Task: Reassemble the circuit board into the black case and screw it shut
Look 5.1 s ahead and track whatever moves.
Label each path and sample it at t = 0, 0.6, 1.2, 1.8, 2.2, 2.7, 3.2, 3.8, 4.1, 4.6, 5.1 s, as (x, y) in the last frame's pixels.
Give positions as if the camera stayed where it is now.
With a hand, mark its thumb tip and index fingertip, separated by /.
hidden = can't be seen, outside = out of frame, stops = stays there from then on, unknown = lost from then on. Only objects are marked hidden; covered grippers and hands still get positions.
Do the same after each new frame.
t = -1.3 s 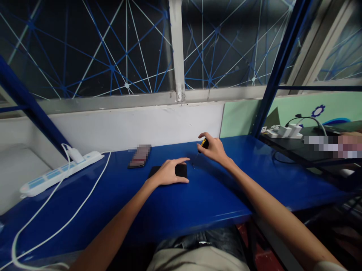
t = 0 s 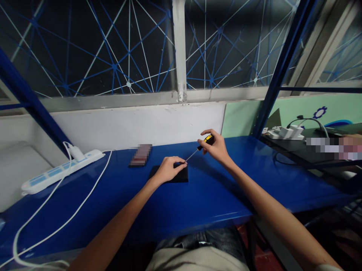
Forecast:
black rectangular case: (170, 175) (170, 175) (170, 175) (170, 175) (170, 175) (170, 174) (173, 164) (171, 160) stops
left hand: (188, 165)/(188, 166) (187, 163)/(188, 165) (185, 163)/(187, 165) (185, 163)/(187, 164) (187, 164)/(189, 164) (194, 174)/(192, 163) (187, 172)/(186, 155) (184, 165)/(182, 151) stops
right hand: (200, 141)/(201, 136) (200, 140)/(201, 135) (199, 142)/(200, 136) (201, 141)/(201, 136) (202, 139)/(204, 134) (204, 138)/(206, 133) stops

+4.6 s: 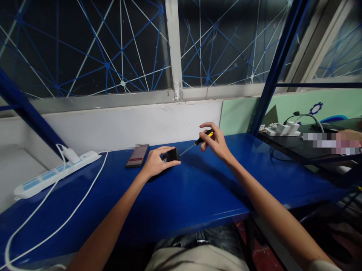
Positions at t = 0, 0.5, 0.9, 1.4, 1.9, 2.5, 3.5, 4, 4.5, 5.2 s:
black rectangular case: (166, 158) (166, 158) (166, 163) (163, 167) (162, 169) (164, 167) stops
black and yellow screwdriver: (200, 140) (200, 140) (199, 153) (198, 160) (198, 161) stops
left hand: (179, 162)/(177, 149) (179, 163)/(177, 150) (180, 169)/(177, 156) (179, 172)/(176, 160) (180, 173)/(177, 160) (183, 172)/(182, 156) (175, 174)/(172, 156) unknown
right hand: (200, 134)/(201, 128) (199, 135)/(201, 130) (197, 150)/(203, 150) (197, 163)/(201, 162) (198, 167)/(201, 162) (199, 165)/(204, 164) (200, 167)/(202, 161) (199, 167)/(201, 160) (198, 159)/(204, 165) (198, 163)/(202, 165)

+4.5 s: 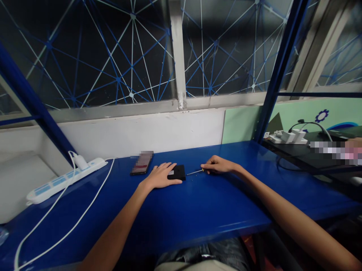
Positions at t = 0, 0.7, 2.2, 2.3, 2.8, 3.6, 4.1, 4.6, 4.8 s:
right hand: (202, 167)/(209, 173) (203, 172)/(207, 173) (203, 175)/(206, 175) (202, 172)/(207, 176) (203, 176)/(206, 173) (205, 168)/(212, 172) stops

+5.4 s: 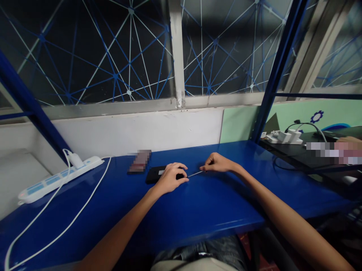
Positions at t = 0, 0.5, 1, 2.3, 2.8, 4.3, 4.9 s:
black rectangular case: (165, 174) (166, 174) (168, 172) (166, 180) (168, 175) (169, 180) (169, 180)
left hand: (189, 179)/(187, 180) (186, 181)/(187, 166) (176, 179)/(178, 165) (156, 179)/(176, 166) (157, 180)/(168, 168) (181, 190)/(179, 171) (186, 191)/(184, 173)

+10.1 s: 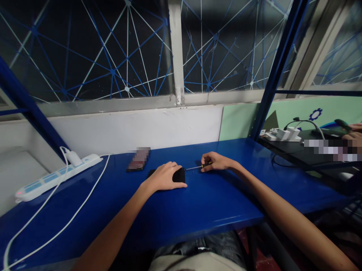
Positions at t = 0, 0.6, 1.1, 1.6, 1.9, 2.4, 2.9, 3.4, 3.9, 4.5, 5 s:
left hand: (188, 186)/(184, 168) (188, 186)/(184, 168) (187, 186)/(184, 168) (187, 186)/(184, 168) (187, 187)/(184, 167) (187, 187)/(185, 167) (187, 186)/(185, 167) (189, 183)/(186, 168) (189, 171)/(187, 174) stops
right hand: (202, 172)/(203, 167) (202, 172)/(203, 168) (202, 173)/(203, 168) (201, 169)/(205, 170) (202, 170)/(204, 168) (199, 166)/(205, 172) (203, 161)/(214, 166) (203, 161)/(214, 166) (199, 162)/(209, 167) stops

